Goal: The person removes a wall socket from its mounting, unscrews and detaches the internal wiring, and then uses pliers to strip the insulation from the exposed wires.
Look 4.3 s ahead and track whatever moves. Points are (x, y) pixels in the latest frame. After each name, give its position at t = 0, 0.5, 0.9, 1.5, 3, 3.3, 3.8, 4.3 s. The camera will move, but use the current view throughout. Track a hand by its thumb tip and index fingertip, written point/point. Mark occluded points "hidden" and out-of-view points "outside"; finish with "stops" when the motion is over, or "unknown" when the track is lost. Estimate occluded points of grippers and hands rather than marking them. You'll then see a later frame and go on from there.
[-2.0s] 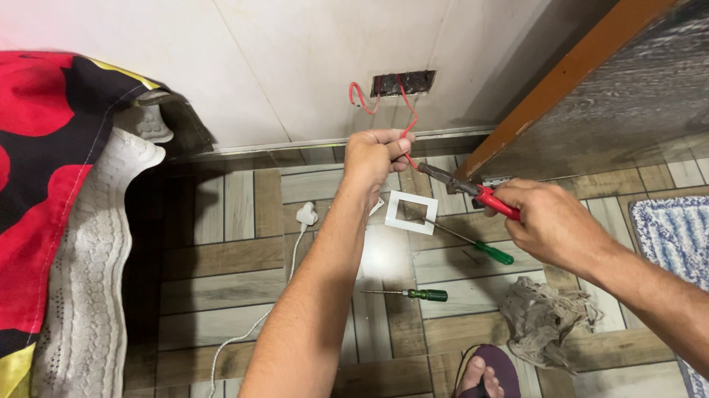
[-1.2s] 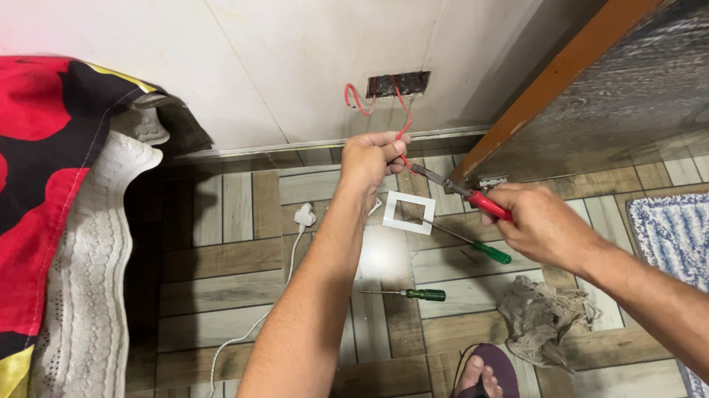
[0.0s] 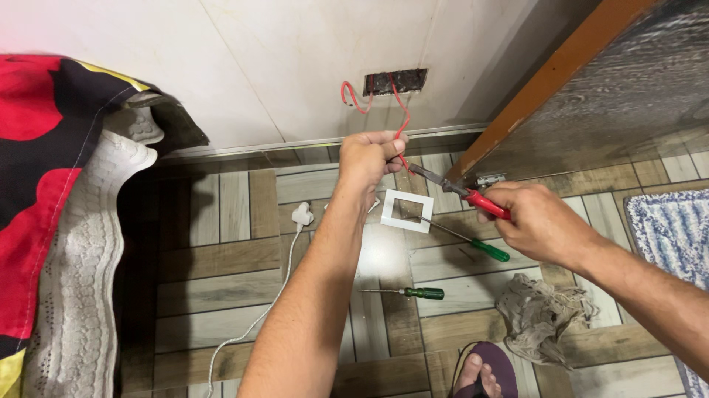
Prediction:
red-handled pliers: (465, 193) (467, 195) (490, 185) (483, 172) (479, 177) (473, 147) (466, 148) (457, 182)
red electrical wire: (408, 119) (406, 120) (408, 111) (411, 124) (375, 94) (372, 94) (372, 96) (373, 104)
left hand: (401, 143)/(404, 138) (401, 137)/(407, 136) (408, 122)/(414, 120) (406, 141)/(405, 126) (386, 115)/(388, 115) (388, 119)/(388, 120) (391, 122)/(390, 123) (386, 133)/(387, 134)
right hand: (498, 216)/(489, 217) (476, 216)/(488, 211) (491, 209)/(503, 210) (479, 206)/(484, 190) (502, 209)/(492, 182) (505, 176)/(498, 150) (497, 178)/(490, 153) (487, 221)/(467, 214)

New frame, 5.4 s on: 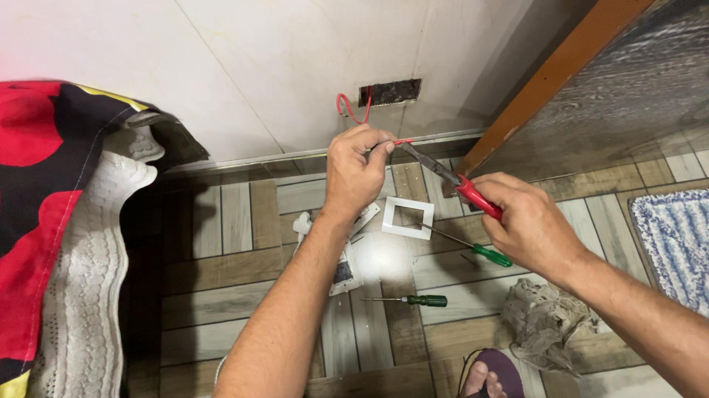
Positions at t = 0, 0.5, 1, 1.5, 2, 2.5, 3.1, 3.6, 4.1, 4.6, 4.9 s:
red-handled pliers: (458, 182) (460, 180) (464, 180) (468, 190) (480, 189) (483, 180) (465, 183) stops
red electrical wire: (367, 116) (368, 116) (368, 115) (372, 109) (371, 110) (377, 108) (379, 108) (377, 113) stops
left hand: (388, 144)/(392, 139) (389, 145)/(392, 141) (392, 144)/(395, 142) (403, 142)/(403, 143) (411, 140)/(412, 140) (412, 136)/(412, 136) (409, 127)/(415, 129) (405, 134)/(410, 132) stops
right hand: (486, 210)/(470, 196) (486, 205)/(475, 194) (484, 201)/(488, 176) (470, 220)/(483, 226) (489, 217)/(498, 214) (484, 199)/(490, 182) (468, 212)/(476, 228) (468, 206)/(491, 213) (470, 211)/(475, 205) stops

